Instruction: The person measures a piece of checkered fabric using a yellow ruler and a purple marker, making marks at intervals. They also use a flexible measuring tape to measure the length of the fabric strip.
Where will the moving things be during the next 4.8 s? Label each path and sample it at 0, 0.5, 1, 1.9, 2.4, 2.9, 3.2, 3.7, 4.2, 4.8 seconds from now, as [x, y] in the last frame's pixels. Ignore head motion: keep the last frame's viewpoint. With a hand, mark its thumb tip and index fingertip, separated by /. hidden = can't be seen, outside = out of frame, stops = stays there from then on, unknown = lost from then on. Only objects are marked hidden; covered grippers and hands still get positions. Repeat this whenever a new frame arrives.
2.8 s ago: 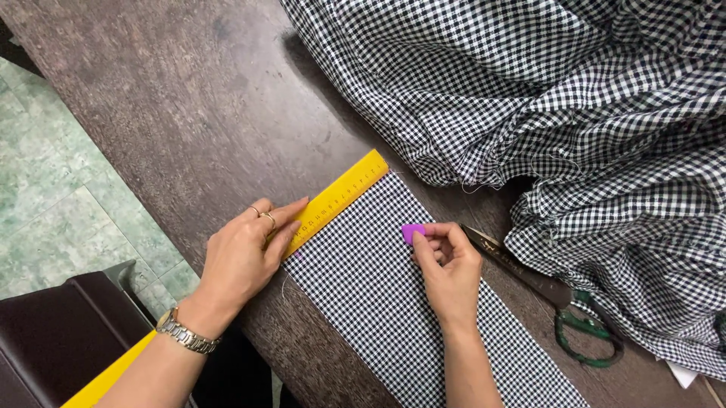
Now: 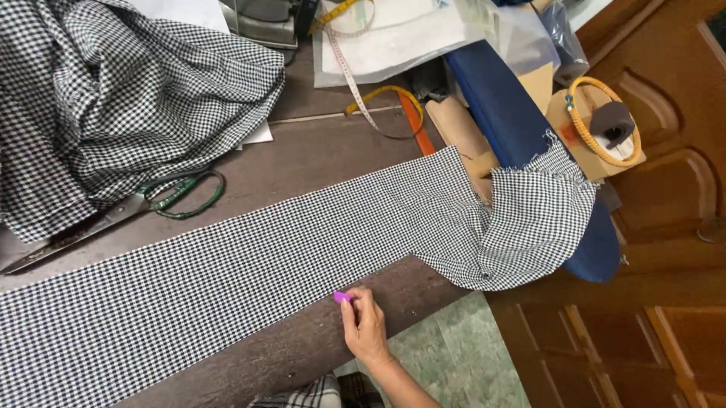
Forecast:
purple tailor's chalk: [341, 297] [342, 298] [340, 300] [342, 298] [344, 297] [342, 299] [341, 301] [341, 300] [228, 282] outside
right hand: [346, 303]/[347, 302] [346, 303]/[347, 300] [344, 307]/[347, 302] [345, 303]/[352, 298] [348, 302]/[354, 296] [345, 301]/[352, 297] [343, 302]/[349, 300] [345, 302]/[350, 298] [233, 290]/[235, 282] outside

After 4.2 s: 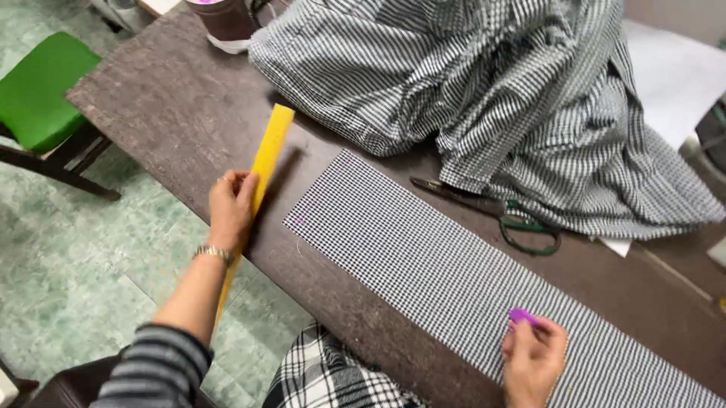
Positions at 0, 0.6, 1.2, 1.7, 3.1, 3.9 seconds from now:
yellow ruler: [258, 193] [318, 298] [270, 241] stops
purple tailor's chalk: [521, 316] [412, 227] [305, 297] stops
left hand: [257, 179]/[256, 181] [311, 306]/[318, 285] [264, 251]/[263, 233] [264, 247]/[264, 229] [269, 247]/[266, 230] [270, 248]/[268, 231]
right hand: [519, 325]/[525, 322] [411, 234]/[408, 228] [309, 298]/[311, 298] stops

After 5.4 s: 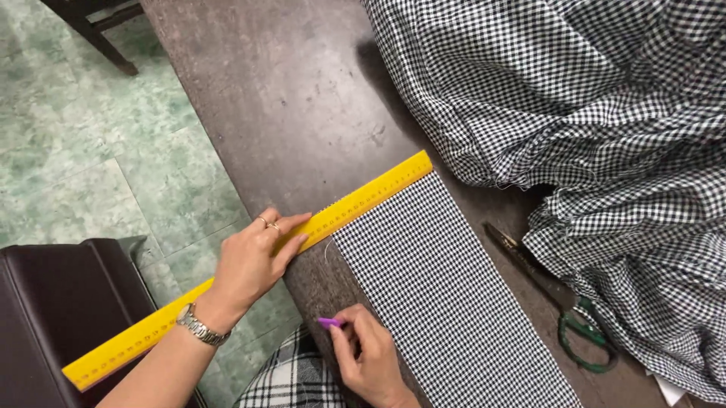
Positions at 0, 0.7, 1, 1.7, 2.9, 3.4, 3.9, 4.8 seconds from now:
yellow ruler: [301, 235] [304, 220] [299, 203] [381, 285] hidden hidden hidden hidden
purple tailor's chalk: [329, 323] [337, 325] [401, 363] outside outside stops
left hand: [303, 238]/[307, 215] [297, 235]/[301, 211] [284, 225]/[288, 202] [389, 291]/[396, 284] [481, 311]/[515, 268] unknown
right hand: [336, 328]/[335, 325] [335, 325]/[336, 324] [400, 364]/[398, 360] outside outside outside outside outside

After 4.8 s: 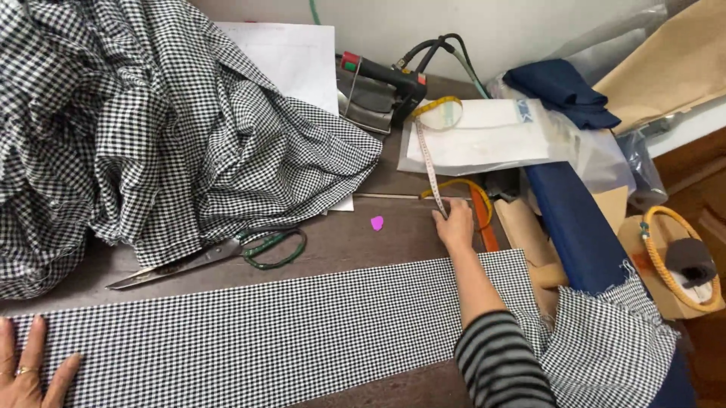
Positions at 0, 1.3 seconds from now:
yellow and white measuring tape: [434, 185] outside
left hand: [72, 371]/[70, 338] outside
right hand: [435, 211]/[444, 200] [357, 337]/[346, 335]

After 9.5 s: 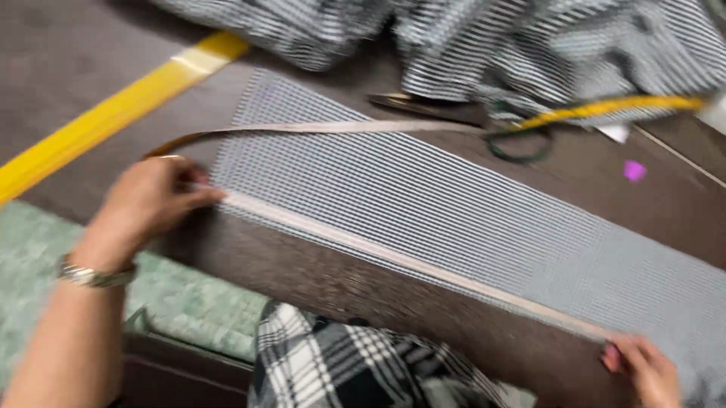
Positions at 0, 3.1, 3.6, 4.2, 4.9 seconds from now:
purple tailor's chalk: [634, 171] [634, 171] [634, 171] [634, 171] [617, 165]
yellow and white measuring tape: [244, 204] [285, 227] [315, 237] [318, 234] [312, 241]
left hand: [222, 197]/[202, 194] [264, 244]/[284, 201] [550, 358]/[578, 360] [595, 375]/[606, 352] [605, 365]/[628, 345]
right hand: [615, 347]/[609, 341] [606, 334]/[612, 353] [619, 336]/[642, 369] [619, 333]/[638, 364] [614, 168]/[636, 168]

